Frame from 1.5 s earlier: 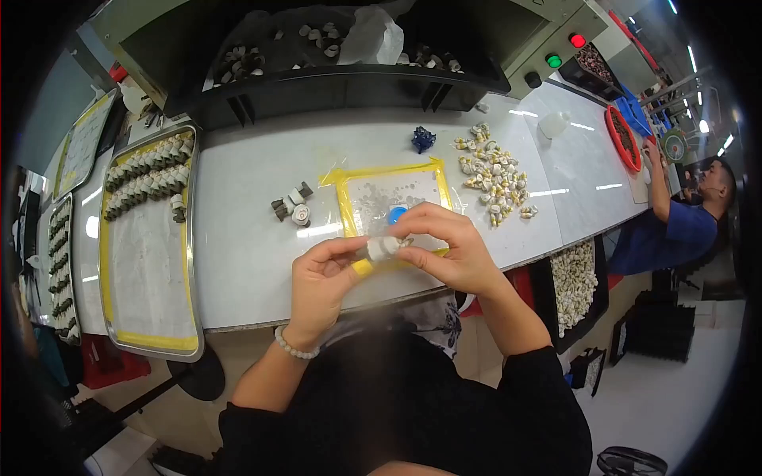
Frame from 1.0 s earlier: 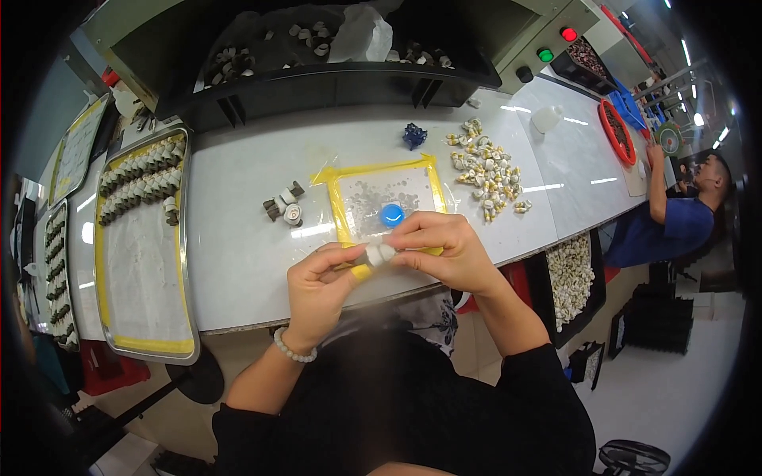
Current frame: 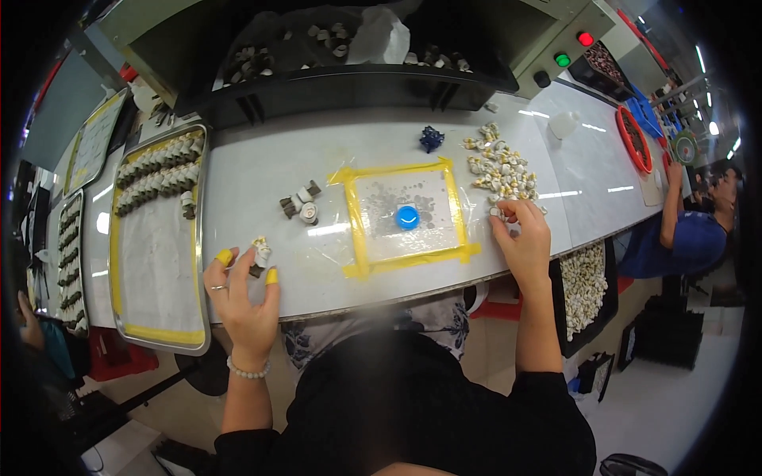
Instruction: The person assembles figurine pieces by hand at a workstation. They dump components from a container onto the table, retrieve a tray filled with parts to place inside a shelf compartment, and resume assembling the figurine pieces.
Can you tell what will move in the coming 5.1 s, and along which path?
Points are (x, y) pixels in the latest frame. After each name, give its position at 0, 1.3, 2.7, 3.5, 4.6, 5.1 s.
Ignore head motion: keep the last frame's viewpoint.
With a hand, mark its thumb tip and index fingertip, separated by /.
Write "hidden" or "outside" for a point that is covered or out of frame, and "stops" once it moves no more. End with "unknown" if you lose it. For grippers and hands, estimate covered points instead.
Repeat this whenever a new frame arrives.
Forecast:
white and olive figurine body: (308, 213) (370, 258) (386, 256) (277, 261) (271, 268) (271, 268)
white and olive figurine body: (292, 205) (292, 205) (292, 205) (292, 205) (357, 251) (372, 251)
white and gold figurine head: (497, 212) (413, 216) (400, 252) (281, 248) stops
white and gold figurine head: hidden hidden hidden (500, 196) (436, 220) (409, 216)
left hand: (262, 274)/(251, 253) (371, 272)/(368, 245) (375, 268)/(375, 248) (277, 285)/(275, 269) (347, 255)/(352, 229) (373, 261)/(368, 231)
right hand: (496, 219)/(502, 208) (421, 225)/(415, 207) (409, 262)/(398, 240) (501, 203)/(501, 192) (445, 230)/(439, 211) (418, 222)/(409, 205)

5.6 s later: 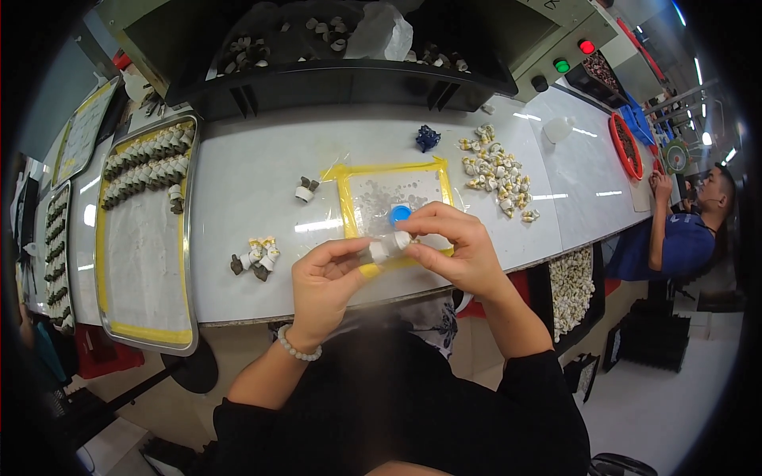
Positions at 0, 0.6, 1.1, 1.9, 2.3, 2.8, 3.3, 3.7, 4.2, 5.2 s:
white and olive figurine: (245, 258) (245, 258) (245, 258) (262, 252) (266, 249) (241, 240) stops
white and olive figurine body: (263, 267) (263, 267) (263, 267) (271, 259) (274, 259) (251, 253) stops
white and olive figurine body: (375, 251) (380, 262) (334, 280) (286, 271) (283, 275) (260, 261) stops
white and olive figurine body: (306, 189) (306, 189) (306, 189) (306, 189) (306, 189) (306, 189) (306, 189) (321, 218) (372, 254) (376, 249)
white and gold figurine head: (272, 250) (272, 250) (272, 250) (282, 246) (282, 245) (259, 237) stops
white and gold figurine head: (401, 239) (393, 257) (349, 272) hidden hidden (271, 245) stops
white and gold figurine head: hidden hidden hidden hidden hidden hidden (466, 186) (450, 202) (442, 220) (404, 216)
left hand: (370, 268)/(365, 240) (377, 280)/(376, 251) (235, 282)/(233, 250) (266, 273)/(264, 245) (269, 277)/(264, 246) (264, 271)/(242, 241) (304, 228)/(294, 182) (318, 228)/(324, 210) (366, 266)/(366, 237) (365, 260)/(364, 233)
right hand: (409, 249)/(400, 226) (401, 269)/(389, 249) (360, 278)/(344, 265) (313, 269)/(299, 260) (317, 277)/(299, 263) (399, 225)/(392, 209) (470, 191)/(474, 181) (453, 210)/(457, 198) (447, 227)/(441, 206) (414, 222)/(402, 206)

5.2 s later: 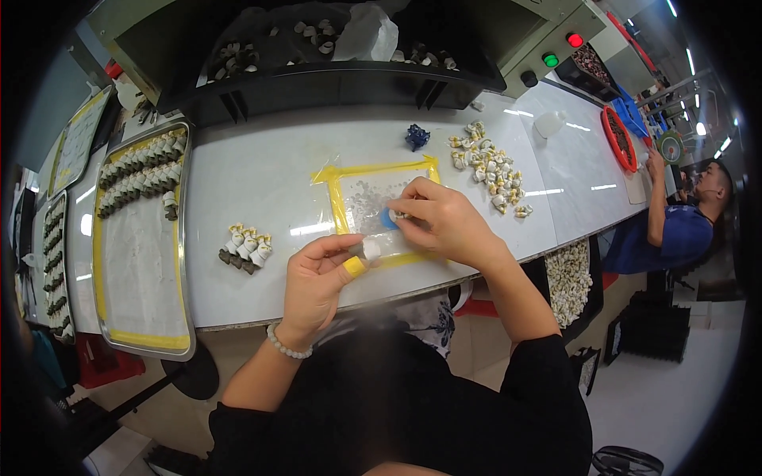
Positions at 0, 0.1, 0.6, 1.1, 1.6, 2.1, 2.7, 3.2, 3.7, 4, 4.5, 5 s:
white and olive figurine: (232, 245) (232, 245) (232, 245) (232, 245) (232, 245) (232, 245) (232, 245) (229, 241) (237, 235) (240, 231) (245, 230) (181, 224)
white and olive figurine body: (242, 255) (242, 255) (242, 255) (242, 255) (242, 255) (242, 255) (242, 255) (239, 252) (249, 248) (252, 244) (260, 237) (192, 226)
white and olive figurine body: (255, 261) (255, 261) (255, 261) (255, 261) (255, 261) (255, 261) (255, 261) (253, 259) (255, 259) (258, 255) (268, 252) (269, 253)
white and olive figurine body: (368, 249) (366, 248) (368, 249) (369, 251) (374, 272) (282, 268) (274, 266) (272, 265) (270, 264) (273, 261) (282, 259) (280, 261)
white and gold figurine head: (264, 244) (264, 244) (264, 244) (264, 244) (264, 244) (264, 244) (264, 244) (261, 241) (268, 242) (271, 239) (283, 240) (281, 240)
white and gold figurine head: (395, 215) (393, 215) (398, 214) (386, 245) (387, 264) (285, 254) (279, 249) (279, 249) (283, 249) (286, 250) stops
left hand: (358, 261)/(356, 234) (355, 260)/(353, 234) (357, 260)/(355, 239) (358, 262)/(358, 241) (362, 279)/(361, 267) (280, 289)/(277, 272) (276, 286)/(261, 270) (256, 275)/(231, 245) (268, 276)/(248, 244) (275, 272)/(251, 239) (280, 272)/(265, 241) (279, 272)/(262, 242)
right hand: (405, 221)/(393, 206) (404, 222)/(391, 207) (407, 220)/(396, 200) (397, 255)/(382, 230) (398, 275)/(381, 249) (416, 255)/(408, 231) (415, 254)/(406, 233) (322, 274)/(303, 259) (292, 262)/(284, 251) (290, 258)/(290, 246) (437, 243)/(437, 232) (471, 224)/(472, 214)

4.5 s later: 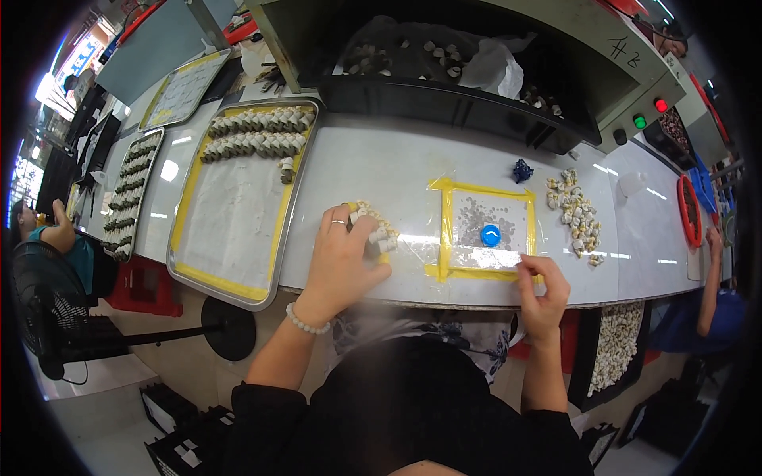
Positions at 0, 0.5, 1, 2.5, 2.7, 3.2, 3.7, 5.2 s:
white and olive figurine: (357, 212) (293, 189) (245, 173) hidden hidden (205, 158) stops
white and olive figurine body: (369, 223) (302, 194) (252, 174) hidden hidden (213, 159) stops
white and olive figurine body: (375, 237) (376, 237) (258, 174) hidden hidden hidden (219, 160) (219, 160)
white and olive figurine body: (382, 248) (383, 249) (266, 173) hidden hidden hidden hidden hidden
black plastic bin: (458, 83) (458, 83) (458, 83) (469, 93) (447, 81) (454, 89) (451, 94) (498, 39)
white plastic liner sheet: (494, 69) (494, 69) (494, 69) (487, 77) (500, 76) (505, 79) (502, 83) hidden
metal tray with yellow tape: (240, 200) (240, 200) (240, 200) (240, 200) (240, 200) (237, 194) (205, 174) (189, 195)
heap of figurine bodies: (435, 59) (435, 59) (435, 59) (429, 69) (414, 64) (419, 64) (412, 66) hidden
left hand: (376, 259)/(372, 227) (376, 259)/(371, 227) (262, 186)/(244, 171) (372, 114)/(370, 87) (353, 118)/(346, 78) (296, 210)/(303, 169) (274, 170)/(259, 125) (149, 118)/(160, 142)
right hand: (520, 270)/(523, 259) (550, 262)/(552, 253) (549, 260)/(550, 253) (503, 73)/(515, 64) (548, 96)/(549, 76) (580, 110)/(581, 112) (585, 127)/(585, 127) unknown

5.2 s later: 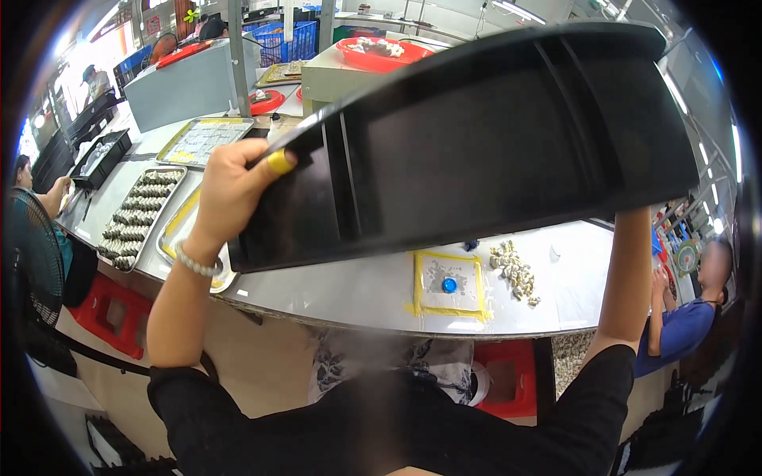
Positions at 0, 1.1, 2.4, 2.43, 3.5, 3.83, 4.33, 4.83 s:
black plastic bin: (458, 161) (428, 141) (442, 148) (429, 144) (399, 73) (252, 35) (225, 269) (154, 350)
white plastic liner sheet: hidden hidden hidden hidden (384, 213) (384, 213) (351, 199) (332, 192)
left hand: (298, 152)/(274, 169) (327, 81)/(334, 79) (290, 65)/(298, 63) (286, 64)/(295, 63) (117, 42)/(129, 32) (44, 256)/(110, 218) (122, 350)/(140, 341) (119, 437)/(119, 420)
right hand: (663, 117)/(645, 134) (595, 21)/(580, 35) (646, 45)/(631, 52) (630, 49)/(615, 58) (642, 2)/(600, 6) unknown

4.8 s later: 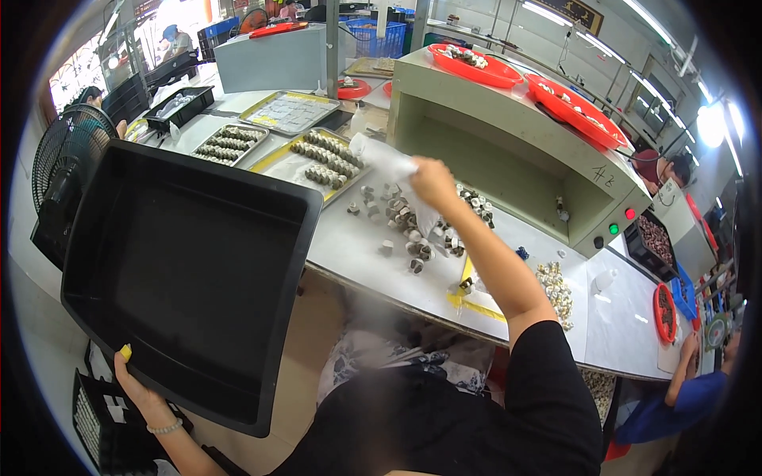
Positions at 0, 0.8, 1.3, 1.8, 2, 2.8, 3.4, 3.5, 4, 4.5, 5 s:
black plastic bin: (190, 280) (242, 254) (276, 267) (250, 266) (250, 267) (219, 356) (240, 328) (237, 323) (246, 315) (245, 304) (248, 303)
white plastic liner sheet: (399, 178) (429, 96) (144, 258) (256, 264) (251, 253) (228, 356) (249, 330) (245, 325) (251, 314) (248, 305) (248, 303)
left hand: (121, 346)/(128, 332) (155, 300)/(165, 292) (168, 297)/(178, 287) (176, 306)/(185, 301) (176, 313)/(185, 305) (167, 392)/(174, 388) (233, 380)/(256, 385) (240, 369)/(262, 375) (261, 349)/(274, 345) (252, 324)/(263, 328) (244, 318)/(253, 324)
right hand: (410, 177)/(408, 169) (458, 25)/(450, 23) (246, 273)/(212, 296) (285, 246)/(246, 236) (256, 333)/(215, 306) (289, 330)/(280, 322) (295, 328)/(291, 311) (291, 323)/(287, 303) (281, 324)/(269, 301) (366, 310)/(349, 297) (354, 315)/(340, 301)

